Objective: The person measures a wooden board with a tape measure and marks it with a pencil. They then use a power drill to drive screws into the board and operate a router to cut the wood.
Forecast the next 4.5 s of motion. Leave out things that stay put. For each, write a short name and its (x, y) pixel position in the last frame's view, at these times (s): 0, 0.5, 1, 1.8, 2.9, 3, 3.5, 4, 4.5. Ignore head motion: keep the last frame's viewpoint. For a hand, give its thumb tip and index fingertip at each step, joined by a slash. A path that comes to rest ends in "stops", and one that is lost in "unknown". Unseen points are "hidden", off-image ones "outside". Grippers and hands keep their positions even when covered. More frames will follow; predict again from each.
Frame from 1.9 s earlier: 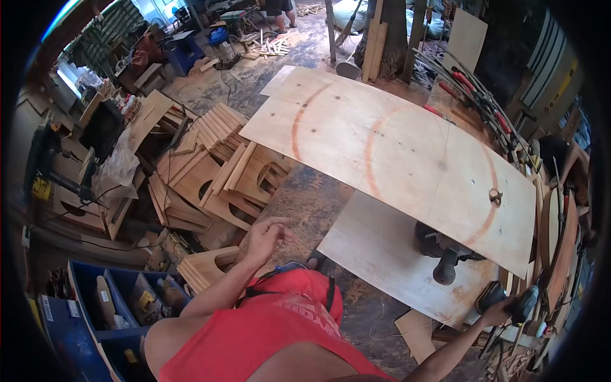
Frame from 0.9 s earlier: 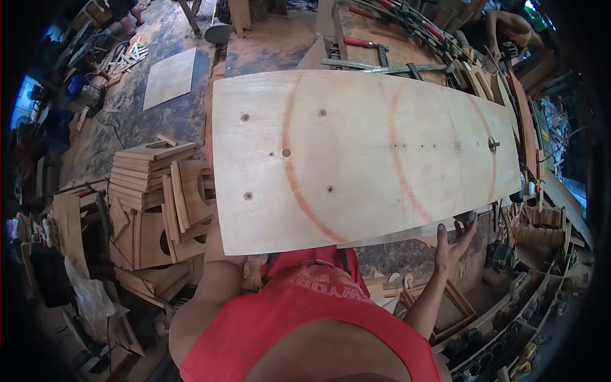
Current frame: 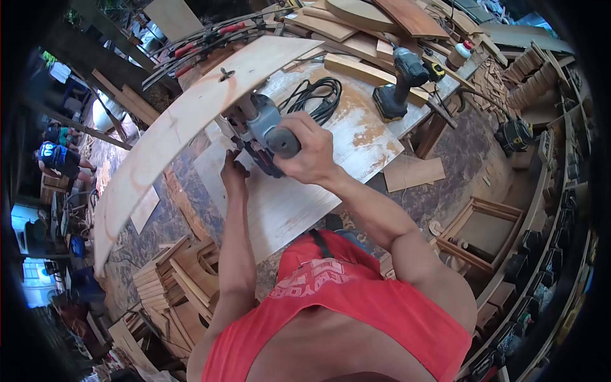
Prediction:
blue Bosch plunge router: (256, 129) (240, 145) (263, 146) (297, 213) (352, 199) (351, 195) (345, 185) (331, 184) (330, 183)
long plywood jig with holes: (177, 124) (126, 36) outside (335, 84) (323, 137) (319, 134) (321, 122) (326, 116) (326, 108)
left hand: (227, 150)/(240, 150) (247, 170)/(251, 153) (179, 166)/(198, 143) (176, 225)/(198, 220) (247, 255)/(268, 255) (245, 248)/(265, 245) (272, 238)/(271, 223) (309, 241)/(290, 217) (302, 236)/(293, 224)
right hand: (279, 149)/(282, 128) (279, 166)/(283, 122) (355, 199)/(365, 154) (388, 207)/(381, 208) (400, 186)/(396, 198) (401, 181)/(397, 192) (403, 176)/(395, 185) (405, 185)/(399, 184) (391, 212)/(411, 172)

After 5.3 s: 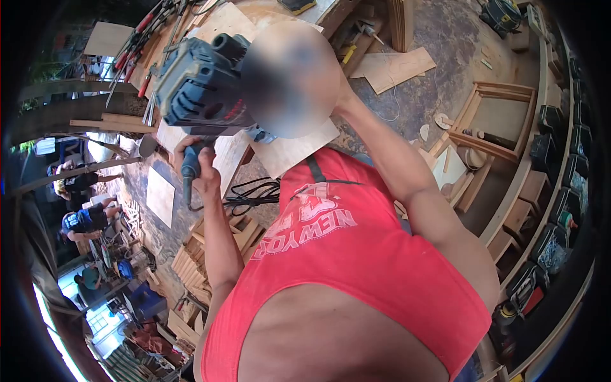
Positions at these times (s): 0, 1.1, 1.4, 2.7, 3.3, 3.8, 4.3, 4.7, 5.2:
blue Bosch plunge router: (208, 91) (265, 55) (271, 60) (258, 94) (257, 92) (246, 89) (253, 94) (251, 102) (256, 104)
long plywood jig with holes: (291, 148) (210, 78) (217, 76) (228, 62) (217, 61) (182, 64) (188, 70) (186, 83) (178, 85)
wide pale wooden panel: (227, 153) (227, 153) (227, 153) (227, 153) (227, 153) (227, 153) (188, 116) (196, 128) (197, 125)
red-handled bar clamp: (167, 58) (167, 58) (167, 58) (167, 58) (167, 58) (164, 48) (164, 38) stops
left hand: (203, 148)/(192, 137) (260, 224)/(267, 205) (170, 207)/(175, 202) (196, 39)/(190, 35) (190, 44)/(186, 38) (160, 70)/(157, 64) (159, 116)/(162, 115) (163, 142)/(171, 148) (174, 70)/(174, 63)
right hand: (291, 72)/(289, 44) (275, 29)/(282, 17) (275, 32)/(284, 21) (198, 263)/(204, 257) (190, 130)/(216, 153) (186, 128)/(200, 143) (195, 139)/(206, 152) (193, 150)/(204, 158) (197, 148)/(211, 159)

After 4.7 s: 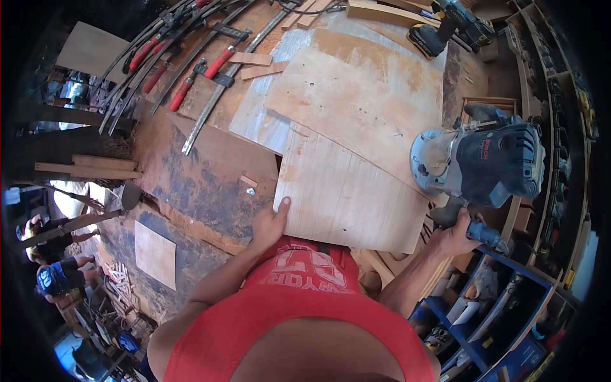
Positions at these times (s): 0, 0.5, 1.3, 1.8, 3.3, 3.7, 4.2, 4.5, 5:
blue Bosch plunge router: (485, 162) (485, 164) (488, 174) (493, 178) (491, 169) (488, 158) (484, 151) stops
long plywood jig with holes: (351, 113) (366, 116) (344, 110) (342, 114) (345, 87) (358, 89) (377, 105) stops
left hand: (288, 199)/(279, 207) (299, 85)/(285, 73) (281, 97)/(268, 99) (276, 101)/(262, 106) (283, 65)/(278, 60) (299, 55)/(301, 43) (303, 67)/(308, 59) (306, 66)/(305, 65) (311, 73)/(314, 72)
right hand: (466, 210)/(479, 214) (465, 207)/(479, 214) (471, 217)/(484, 214) (474, 218)/(487, 215) (469, 208)/(479, 206) (468, 202)/(480, 203) stops

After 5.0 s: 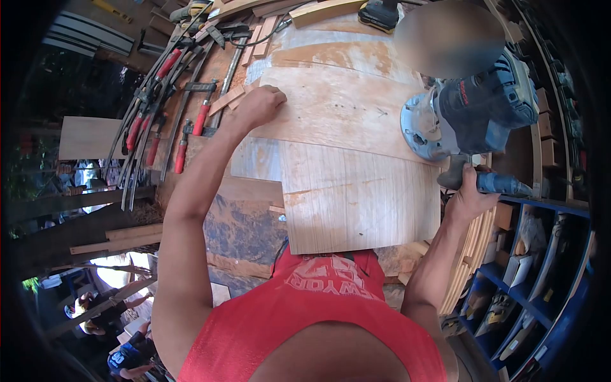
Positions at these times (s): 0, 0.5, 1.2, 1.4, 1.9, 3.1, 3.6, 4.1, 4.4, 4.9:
long plywood jig with holes: (341, 107) (343, 107) (342, 106) (341, 116) (337, 119) (341, 124) (343, 124) (352, 124) (342, 124) (330, 120)
left hand: (277, 102)/(281, 99) (278, 102)/(280, 99) (273, 101)/(275, 97) (269, 110)/(272, 106) (268, 120)/(270, 116) (275, 119)/(277, 116) (278, 122)/(276, 117) (277, 118)/(269, 122) (281, 118)/(275, 116) (263, 117)/(260, 120)
right hand: (470, 163)/(485, 167) (469, 162)/(485, 166) (470, 163)/(486, 167) (470, 164)/(487, 165) (474, 162)/(490, 160) (474, 162)/(490, 161) (474, 161)/(490, 159) (472, 162)/(492, 160) (474, 161)/(490, 161) (474, 163)/(496, 158)

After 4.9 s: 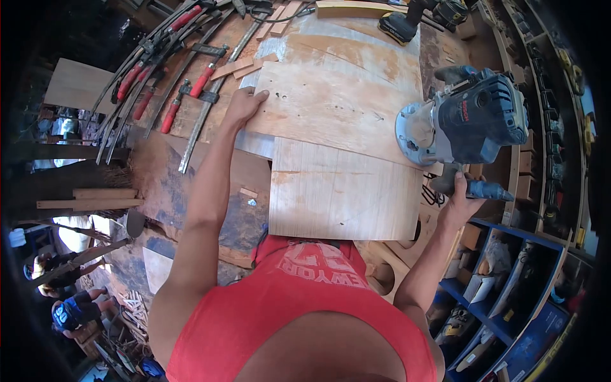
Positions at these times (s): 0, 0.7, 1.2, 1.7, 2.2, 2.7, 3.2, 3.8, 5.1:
blue Bosch plunge router: (468, 119) (453, 94) stops
long plywood jig with holes: (336, 108) (328, 105) (324, 107) (311, 103) (311, 108) (311, 113) (312, 113) (315, 113) (318, 107)
black and yellow cordless drill: (415, 14) (415, 14) (397, 4) (238, 40) (234, 81) (238, 80) (257, 73) (265, 71) (307, 25)
right hand: (461, 173)/(479, 174) (388, 30)/(420, 34) (399, 5)/(416, 6) (305, 42)/(321, 30) (297, 88)/(305, 66) (293, 87)/(296, 66) (301, 81)/(304, 63) (300, 83)/(302, 65) (301, 42)/(312, 29)

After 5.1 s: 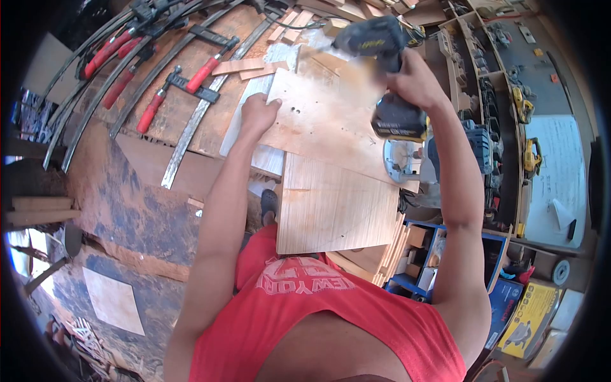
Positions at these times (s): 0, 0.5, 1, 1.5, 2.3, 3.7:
blue Bosch plunge router: (475, 151) (475, 151) (475, 151) (475, 151) (450, 175) (428, 157)
long plywood jig with holes: (329, 127) (336, 125) (329, 123) (335, 125) (325, 148) (353, 113)
black and yellow cordless drill: (390, 67) (401, 52) (375, 53) (389, 45) (389, 45) hidden
left hand: (278, 101)/(271, 103) (279, 102)/(273, 104) (280, 100)/(275, 104) (280, 101)/(275, 104) (280, 121)/(273, 123) (298, 84)/(288, 74)
right hand: (373, 76)/(378, 65) (404, 38)/(413, 46) (396, 34)/(411, 43) (400, 172)/(407, 166) (450, 207)/(442, 202) (442, 199)/(443, 193)

